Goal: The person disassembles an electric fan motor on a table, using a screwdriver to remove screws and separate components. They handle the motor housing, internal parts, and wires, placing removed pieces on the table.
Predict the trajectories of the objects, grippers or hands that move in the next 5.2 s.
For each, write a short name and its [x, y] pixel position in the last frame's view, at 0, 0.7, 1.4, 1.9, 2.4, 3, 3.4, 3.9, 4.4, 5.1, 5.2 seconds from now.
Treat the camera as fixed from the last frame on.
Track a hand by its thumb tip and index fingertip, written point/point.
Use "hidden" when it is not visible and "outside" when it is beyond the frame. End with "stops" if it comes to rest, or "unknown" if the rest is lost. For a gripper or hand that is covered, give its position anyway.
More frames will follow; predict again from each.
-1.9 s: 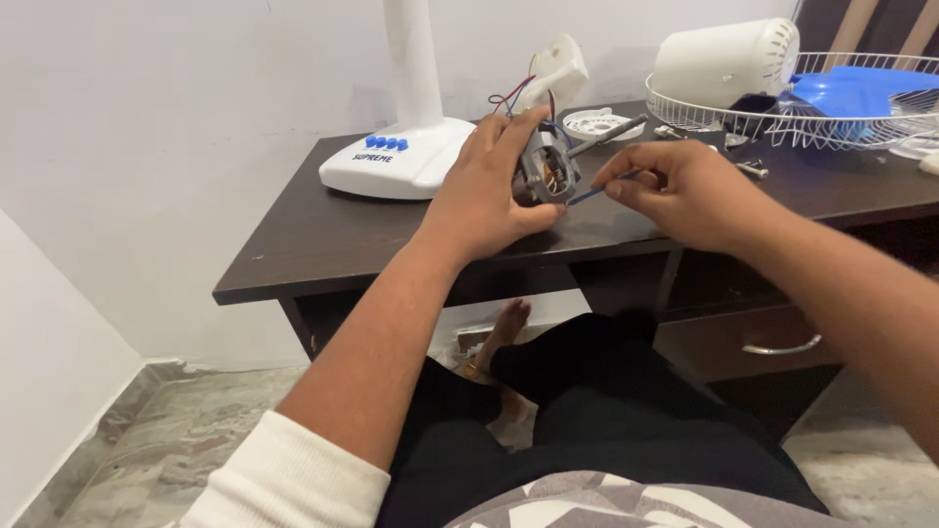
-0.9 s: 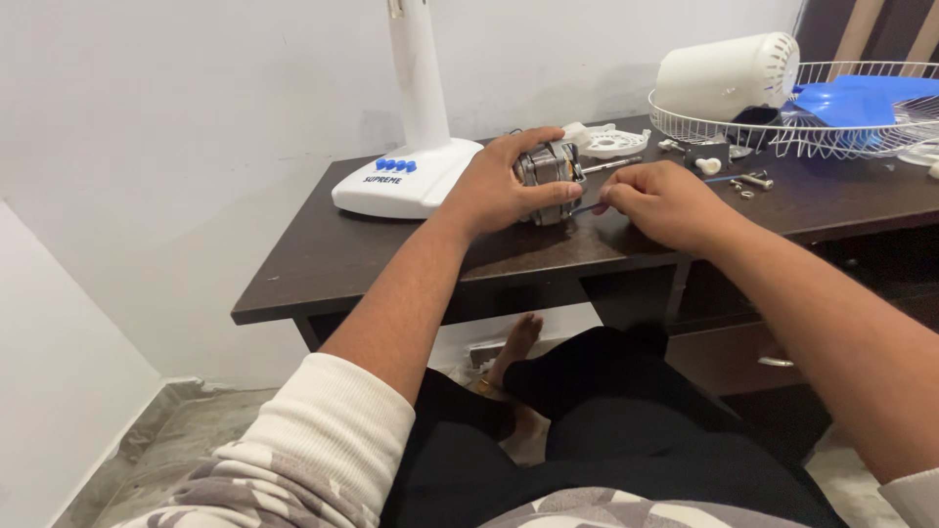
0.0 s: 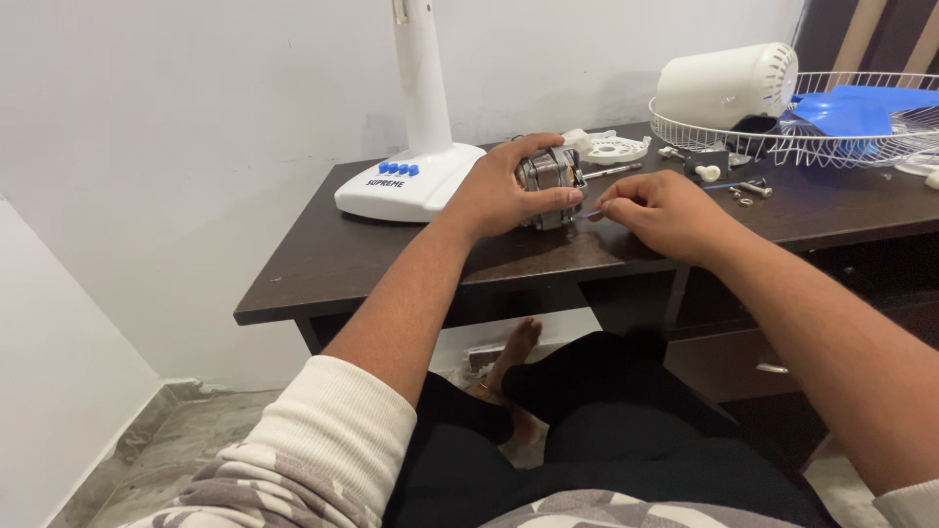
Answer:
left hand: [580, 203]/[560, 143] [579, 204]/[557, 143] [558, 180]/[495, 136] [506, 207]/[474, 188] [510, 215]/[485, 194] [509, 213]/[496, 193] stops
right hand: [605, 207]/[597, 215] [604, 206]/[597, 217] [601, 215]/[600, 217] [604, 211]/[600, 218] [590, 199]/[577, 204] [602, 222]/[584, 216] [592, 219]/[593, 215] [613, 221]/[589, 214] [609, 227]/[590, 219] [600, 222]/[586, 210] [607, 227]/[586, 219]

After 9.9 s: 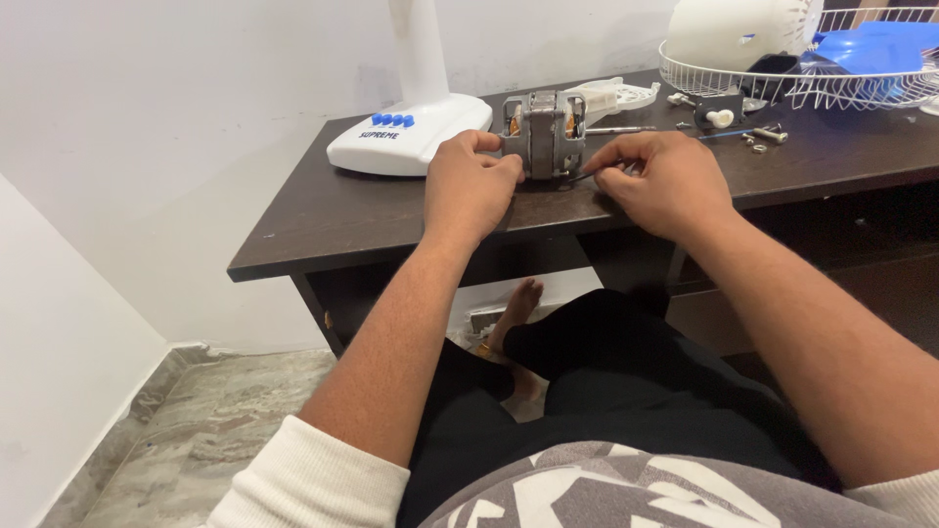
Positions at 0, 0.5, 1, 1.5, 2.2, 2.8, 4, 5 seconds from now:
right hand: [606, 175]/[595, 175] [605, 168]/[607, 160] [571, 171]/[580, 174] [572, 174]/[588, 183] [567, 177]/[585, 176] [574, 171]/[589, 180] [572, 172]/[591, 180] [575, 180]/[590, 179]

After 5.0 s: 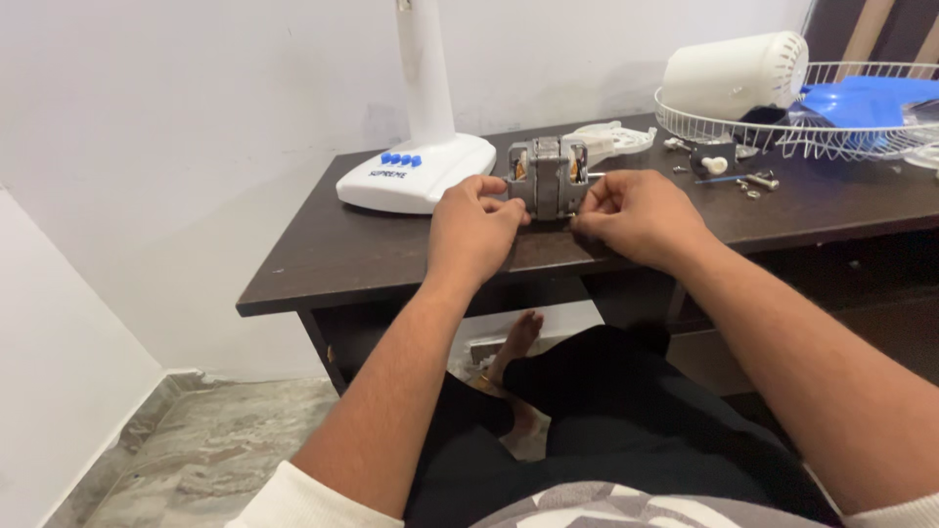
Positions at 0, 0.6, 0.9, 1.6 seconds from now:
metal fan motor: [547, 179] [549, 174] [570, 168] [566, 176]
left hand: [517, 203]/[503, 188] [527, 166]/[508, 148] [602, 164]/[573, 127] [579, 123]/[556, 138]

